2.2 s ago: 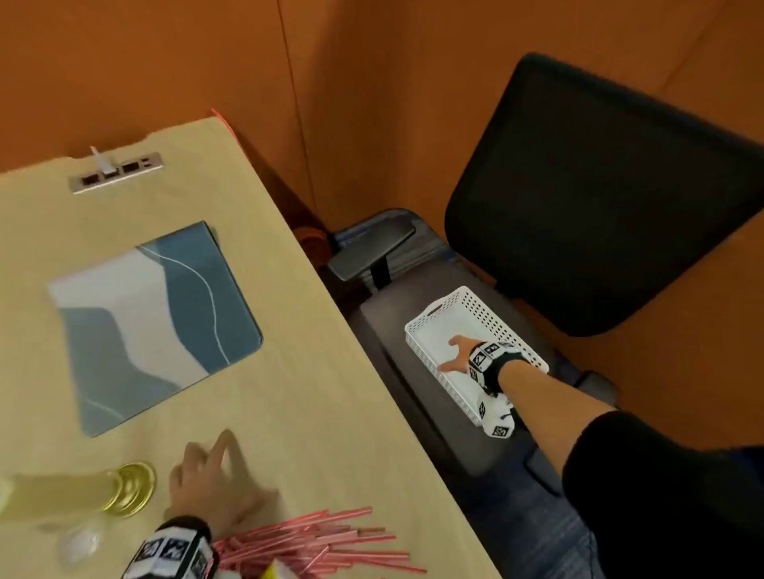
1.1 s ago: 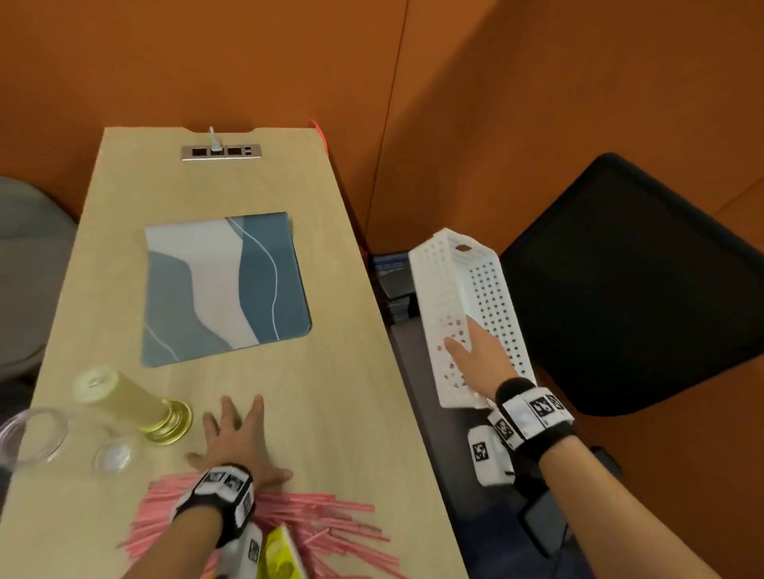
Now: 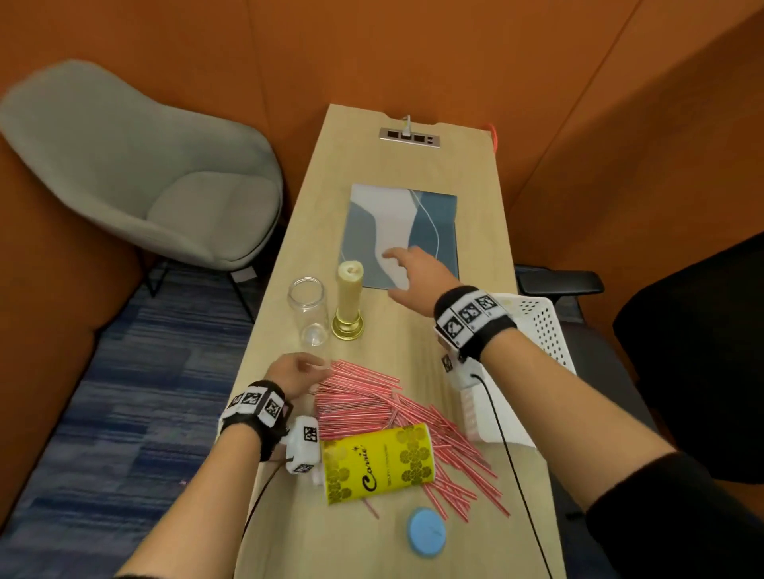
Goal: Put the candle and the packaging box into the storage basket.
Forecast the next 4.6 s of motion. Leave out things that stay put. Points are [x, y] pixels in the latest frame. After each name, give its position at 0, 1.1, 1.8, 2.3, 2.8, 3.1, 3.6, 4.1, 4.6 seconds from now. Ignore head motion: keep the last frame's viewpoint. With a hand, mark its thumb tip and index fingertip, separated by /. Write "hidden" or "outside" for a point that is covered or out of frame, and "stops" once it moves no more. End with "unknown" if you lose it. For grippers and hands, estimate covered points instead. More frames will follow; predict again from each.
cream candle with gold holder: [349, 298] [585, 338] [534, 372] [566, 352] stops
yellow packaging box: [378, 462] [378, 462] [378, 462] [377, 468] [506, 351] [492, 378] [492, 392] stops
clear glass jar: [309, 312] [309, 312] [309, 312] [309, 312] [309, 312] [309, 312] [309, 312] [309, 312] [324, 306]
left hand: [332, 375]/[325, 369] [298, 405]/[247, 358] [300, 400]/[248, 371] [300, 398]/[251, 366] [297, 397]/[247, 366] [296, 396]/[247, 366] [296, 395]/[248, 366] [290, 402]/[246, 366] [292, 393]/[247, 362]
right hand: [391, 292]/[386, 255] [613, 322]/[615, 304] [519, 363]/[537, 321] [372, 498]/[360, 454] [486, 345]/[513, 324] [468, 365]/[498, 350] [476, 394]/[501, 380] [380, 313]/[387, 266] [327, 309]/[336, 312]

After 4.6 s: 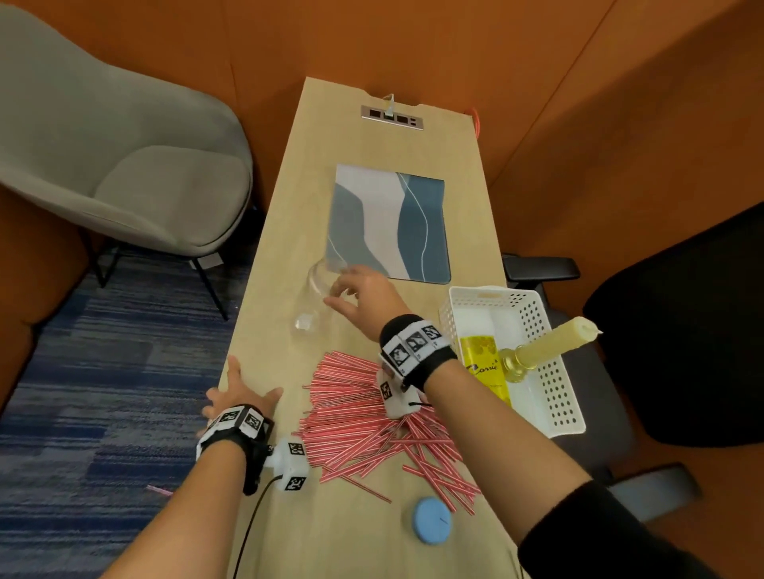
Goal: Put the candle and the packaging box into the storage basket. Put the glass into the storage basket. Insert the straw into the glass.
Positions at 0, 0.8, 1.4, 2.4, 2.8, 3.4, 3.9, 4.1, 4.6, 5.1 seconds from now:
clear glass jar: [316, 296] [494, 296] [487, 295] stops
red striped straw: hidden hidden hidden hidden [411, 376] [518, 267] [500, 286] [493, 293] [478, 309] [478, 309]
red striped straw: hidden hidden hidden hidden hidden [382, 328] [501, 238] [531, 247] hidden hidden
left hand: [281, 389]/[229, 357] [286, 380]/[227, 349] [284, 380]/[225, 350] [364, 386]/[359, 376] [357, 390]/[358, 393] [371, 342]/[384, 322] [498, 231]/[503, 225] [530, 246]/[534, 240] [404, 304]/[421, 295] [366, 406]/[357, 398]
right hand: [326, 300]/[335, 302] [500, 295]/[504, 300] [502, 294]/[509, 272] [406, 388]/[406, 391] [414, 388]/[406, 377] [543, 259]/[534, 256] [536, 270]/[525, 259] [548, 280]/[545, 262] [458, 336]/[453, 333] [412, 396]/[403, 394]

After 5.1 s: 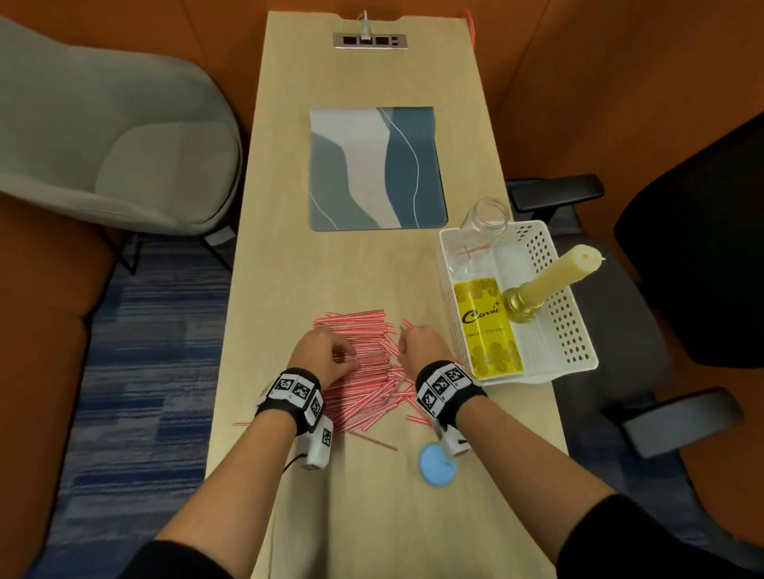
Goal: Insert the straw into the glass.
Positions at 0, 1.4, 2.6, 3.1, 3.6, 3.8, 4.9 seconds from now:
left hand: [363, 363]/[354, 356] [470, 173]/[477, 160] [370, 382]/[369, 370] [364, 369]/[368, 369] [367, 338]/[382, 330] [374, 350]/[375, 335] [376, 313]/[380, 312]
right hand: [411, 349]/[403, 347] [511, 208]/[506, 197] [413, 361]/[405, 357] [417, 339]/[419, 348] [412, 347]/[419, 355] [415, 346]/[422, 359] [501, 193]/[503, 179]

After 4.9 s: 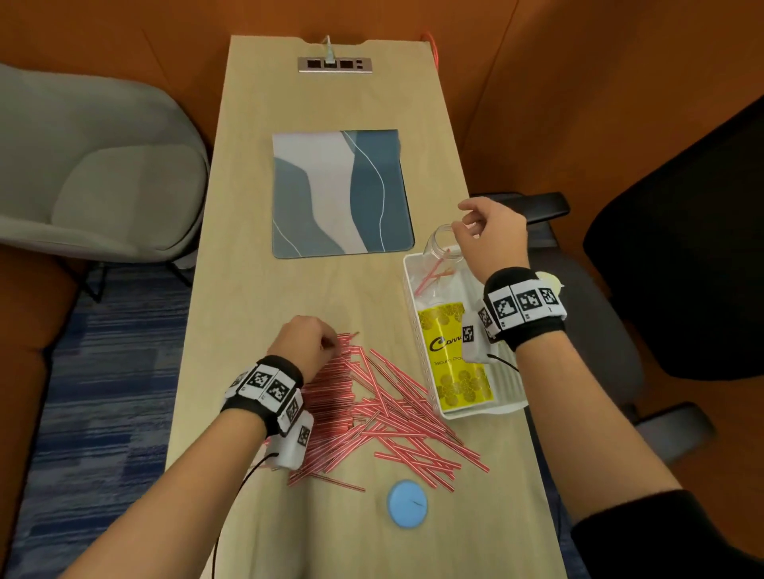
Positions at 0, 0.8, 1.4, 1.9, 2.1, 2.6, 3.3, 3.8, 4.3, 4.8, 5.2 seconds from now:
red striped straw: [340, 340] [449, 258] hidden hidden hidden hidden hidden hidden hidden hidden hidden
red striped straw: hidden hidden [380, 373] [464, 204] [476, 201] hidden hidden hidden hidden hidden hidden
red striped straw: hidden hidden hidden hidden hidden [331, 332] [462, 221] hidden hidden hidden hidden
red striped straw: hidden hidden hidden hidden hidden hidden hidden [387, 364] [419, 260] [475, 212] hidden
left hand: [337, 347]/[342, 346] [459, 241]/[459, 216] [325, 383]/[324, 371] [317, 391]/[321, 389] [315, 393]/[317, 391] [330, 347]/[327, 342] [473, 228]/[465, 221] [360, 281]/[364, 278] [311, 383]/[315, 372] [310, 372]/[312, 370] [310, 367]/[313, 369]
right hand: [457, 222]/[460, 207] [394, 376]/[386, 374] [387, 388]/[385, 393] [446, 220]/[444, 213] [464, 214]/[458, 210] [452, 249]/[446, 242] [394, 394]/[386, 384] [392, 384]/[384, 389] [410, 296]/[410, 291] [457, 227]/[459, 224] [465, 233]/[475, 208]

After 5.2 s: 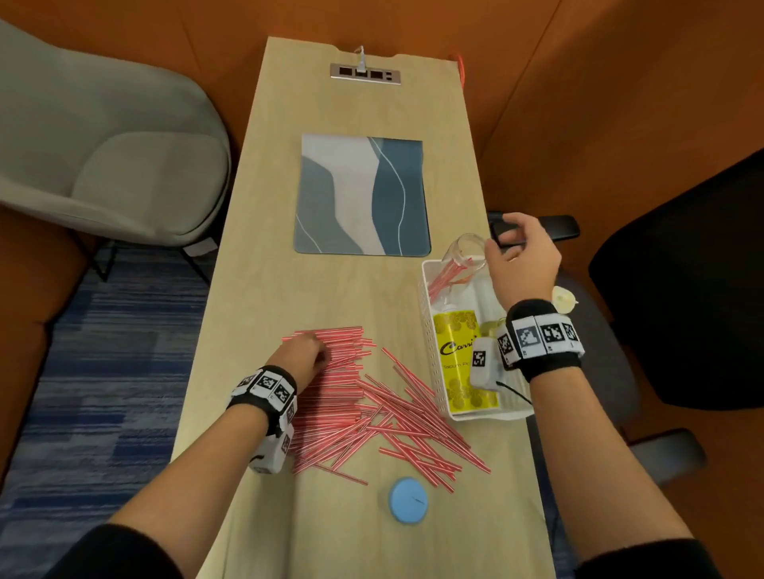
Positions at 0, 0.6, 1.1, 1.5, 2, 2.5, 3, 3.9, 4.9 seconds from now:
red striped straw: hidden hidden [390, 368] [432, 350] [475, 244] hidden hidden hidden hidden
red striped straw: hidden hidden hidden hidden hidden hidden [321, 359] [490, 224] hidden
left hand: [325, 357]/[327, 359] [333, 349]/[334, 347] [465, 212]/[460, 204] [464, 242]/[472, 227] [333, 362]/[328, 353] [328, 350]/[328, 349] [330, 340]/[332, 339] [492, 225]/[493, 220] [344, 351]/[350, 348]
right hand: [491, 241]/[503, 219] [390, 389]/[383, 391] [392, 377]/[391, 370] [430, 342]/[432, 342] [488, 227]/[492, 212] [383, 392]/[381, 386] [393, 391]/[385, 394] [394, 389]/[389, 391] [492, 237]/[500, 211]

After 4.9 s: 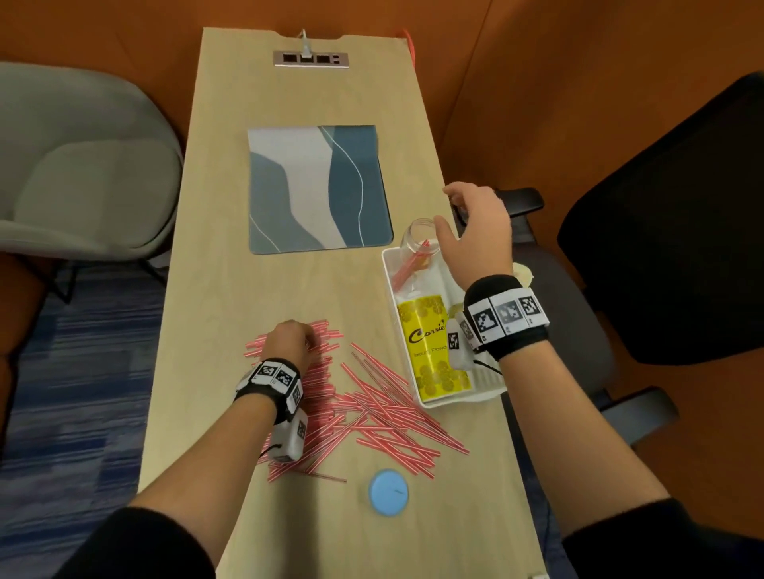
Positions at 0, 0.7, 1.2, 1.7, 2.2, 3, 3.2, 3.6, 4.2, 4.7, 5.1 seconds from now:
red striped straw: hidden [297, 351] [396, 190] hidden hidden hidden hidden hidden hidden hidden hidden
red striped straw: hidden hidden [372, 374] [418, 294] hidden hidden hidden hidden hidden hidden hidden
red striped straw: hidden hidden hidden hidden hidden hidden [301, 321] [388, 192] hidden hidden hidden
red striped straw: hidden hidden hidden hidden hidden hidden hidden [360, 357] [419, 284] [420, 238] hidden
left hand: [311, 351]/[317, 347] [307, 326]/[308, 311] [397, 178]/[399, 170] [390, 218]/[394, 211] [319, 371]/[308, 352] [297, 357]/[302, 348] [307, 326]/[310, 315] [392, 189]/[395, 180] [381, 242]/[386, 227] [299, 357]/[299, 346] [297, 352]/[298, 350]
right hand: [440, 218]/[446, 192] [381, 392]/[368, 383] [371, 371]/[368, 365] [412, 286]/[411, 297] [435, 216]/[446, 185] [373, 386]/[363, 386] [368, 384]/[361, 385] [363, 369]/[354, 363] [431, 257]/[431, 244] [442, 202]/[449, 178] [361, 390]/[354, 380]

